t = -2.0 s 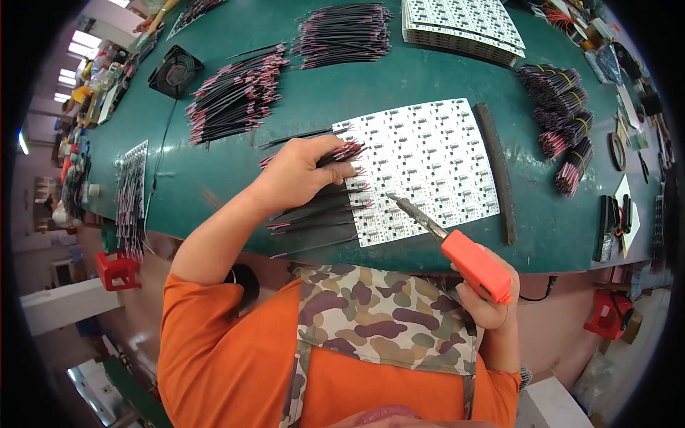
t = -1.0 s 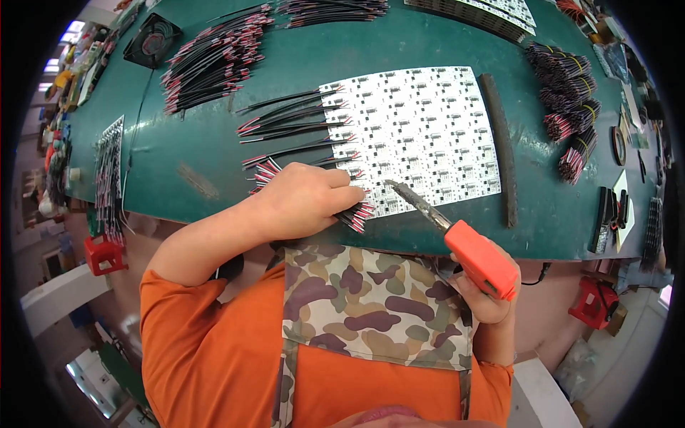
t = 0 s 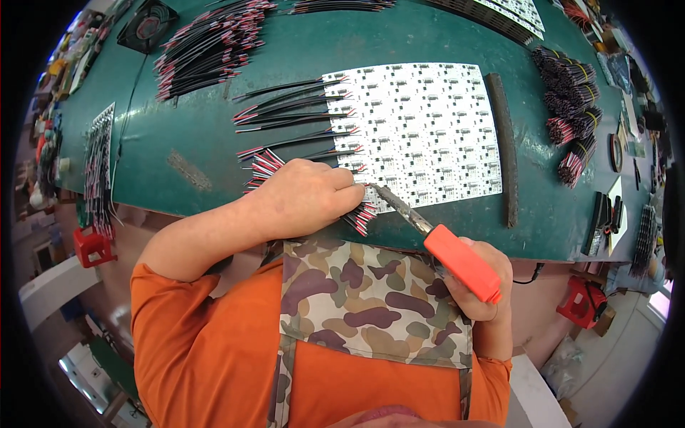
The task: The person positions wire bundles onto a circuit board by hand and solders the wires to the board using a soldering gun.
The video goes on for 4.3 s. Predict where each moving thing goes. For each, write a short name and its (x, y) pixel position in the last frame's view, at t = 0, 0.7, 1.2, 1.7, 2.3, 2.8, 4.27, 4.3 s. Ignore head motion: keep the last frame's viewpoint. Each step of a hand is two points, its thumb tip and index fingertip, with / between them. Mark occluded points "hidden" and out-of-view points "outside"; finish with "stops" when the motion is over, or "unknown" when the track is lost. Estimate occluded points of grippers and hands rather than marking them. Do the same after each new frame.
bundle of black wires with red and white tips: (312, 194) (313, 193) (314, 193) (314, 192) (313, 189) (313, 188) (325, 146) (325, 147)
left hand: (342, 202)/(345, 195) (344, 202)/(347, 194) (344, 202)/(345, 195) (344, 201)/(343, 196) (338, 201)/(358, 190) (338, 201)/(356, 192) (343, 166)/(347, 143) (343, 166)/(345, 144)
right hand: (450, 275)/(455, 251) (453, 275)/(465, 241) (448, 277)/(459, 243) (451, 279)/(461, 242) (450, 281)/(460, 247) (448, 281)/(460, 247) (453, 285)/(467, 250) (453, 285)/(467, 250)

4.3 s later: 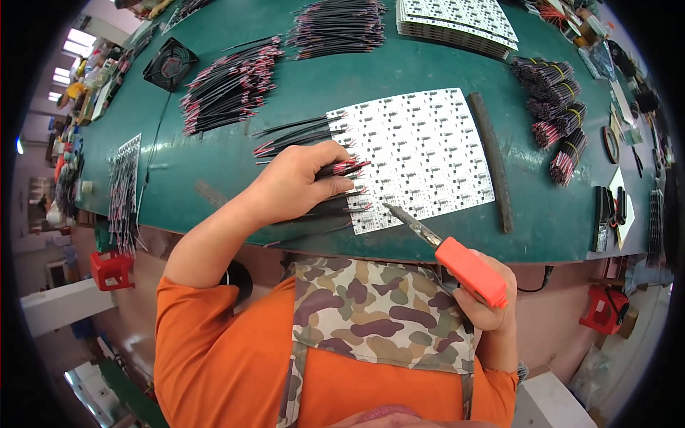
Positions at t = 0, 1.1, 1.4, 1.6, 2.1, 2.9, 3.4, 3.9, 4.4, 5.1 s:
orange soldering gun: (464, 265) (459, 274) (459, 275) (458, 276) (467, 276) (461, 278) (460, 279) (465, 279) (462, 281) (461, 283)
bundle of black wires with red and white tips: (332, 170) (322, 229) stops
left hand: (347, 186)/(348, 166) (351, 236)/(364, 224) (353, 236)/(361, 225) (353, 237)/(360, 226) (355, 236)/(357, 228) (354, 234)/(355, 228) (354, 233)/(353, 229) (350, 232)/(367, 223) (351, 235)/(369, 224) (354, 238)/(355, 232)
right hand: (457, 289)/(465, 253) (453, 295)/(458, 258) (454, 295)/(457, 260) (454, 296)/(457, 260) (458, 296)/(463, 264) (455, 297)/(456, 278) (454, 298)/(458, 261) (456, 300)/(462, 263) (453, 302)/(460, 266) (452, 305)/(460, 267)

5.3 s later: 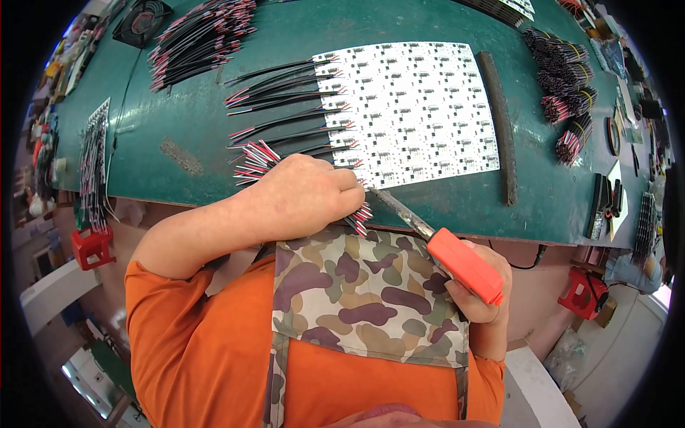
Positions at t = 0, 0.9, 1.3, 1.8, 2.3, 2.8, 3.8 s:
orange soldering gun: (458, 259) (488, 225) (487, 175) (572, 186) (562, 247) (590, 181) (528, 199)
bundle of black wires with red and white tips: (305, 190) (171, 93) (165, 49) (190, 50) hidden hidden hidden
thin solder wire: hidden hidden hidden hidden (503, 261) (469, 263) (482, 284)
left hand: (341, 203)/(342, 196) (199, 62)/(211, 60) (184, 42)/(186, 39) (226, 71)/(202, 21) (508, 265)/(533, 252) (541, 204)/(550, 191) (467, 210)/(500, 197)
right hand: (447, 282)/(457, 242) (468, 259)/(472, 224) (471, 209)/(472, 176) (537, 202)/(552, 168) (537, 254)/(564, 239) (477, 274)/(469, 268) (493, 296)/(487, 293)

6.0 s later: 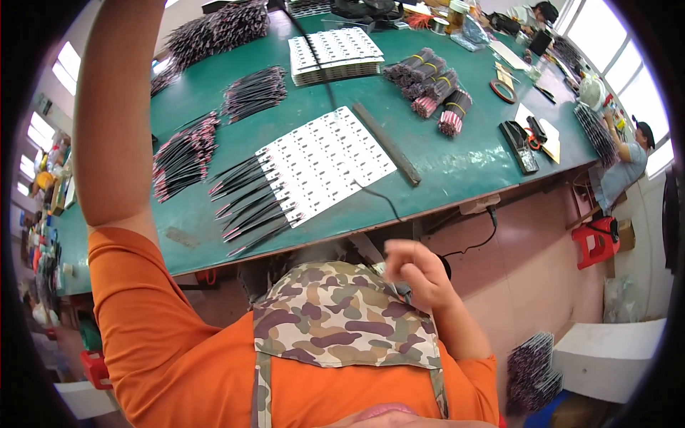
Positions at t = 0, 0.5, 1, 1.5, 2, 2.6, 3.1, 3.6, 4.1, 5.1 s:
orange soldering gun: hidden hidden hidden (599, 151) (513, 90) (420, 74) (421, 75) (423, 73) (418, 76) (411, 82)
bundle of black wires with blue and red tips: hidden hidden hidden hidden hidden (251, 96) (253, 89) (251, 82) (235, 112) (249, 107)
thin solder wire: (394, 276) (405, 115) hidden hidden hidden hidden hidden hidden hidden hidden
right hand: (400, 269)/(389, 248) (444, 323)/(447, 327) (462, 317)/(464, 314) (574, 218)/(556, 138) (505, 109)/(483, 87) (412, 85)/(399, 80) (408, 90)/(399, 81) (411, 85)/(402, 80) (407, 93)/(398, 84) (399, 100)/(391, 91)

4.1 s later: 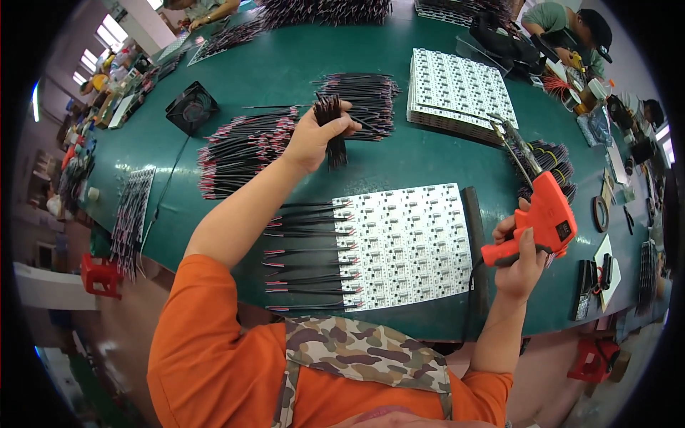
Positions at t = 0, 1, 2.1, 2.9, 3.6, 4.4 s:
orange soldering gun: (547, 212) (537, 215) (434, 240) (423, 247) (425, 249) (434, 249)
bundle of black wires with blue and red tips: (333, 128) (351, 132) (318, 204) stops
left hand: (346, 115)/(346, 109) (376, 128)/(368, 123) (338, 211)/(342, 207) stops
right hand: (527, 229)/(523, 200) (516, 234)/(513, 204) (425, 272)/(423, 244) (418, 276)/(419, 243) (420, 279)/(419, 249) (423, 282)/(425, 248)

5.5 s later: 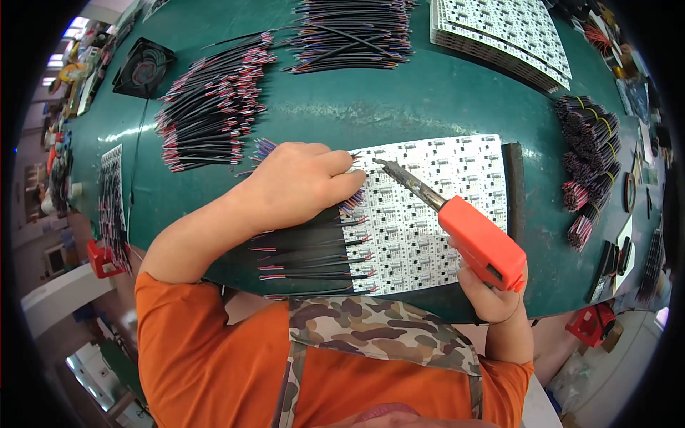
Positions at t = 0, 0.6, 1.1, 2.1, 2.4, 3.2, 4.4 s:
orange soldering gun: (474, 235) (462, 238) (457, 241) (506, 233) (472, 245) (454, 251) (462, 262)
bundle of black wires with blue and red tips: (308, 177) (308, 178) (308, 177) (309, 174) (309, 175) (309, 179) (311, 195)
left hand: (338, 189)/(354, 178) (339, 187)/(355, 175) (340, 187)/(355, 175) (339, 185)/(351, 174) (338, 187)/(357, 176) (339, 192)/(349, 182) (341, 206)/(357, 195)
right hand: (463, 272)/(463, 241) (452, 274)/(453, 237) (450, 273)/(455, 231) (474, 283)/(483, 236) (454, 286)/(461, 245) (441, 285)/(446, 252) (447, 296)/(450, 267)

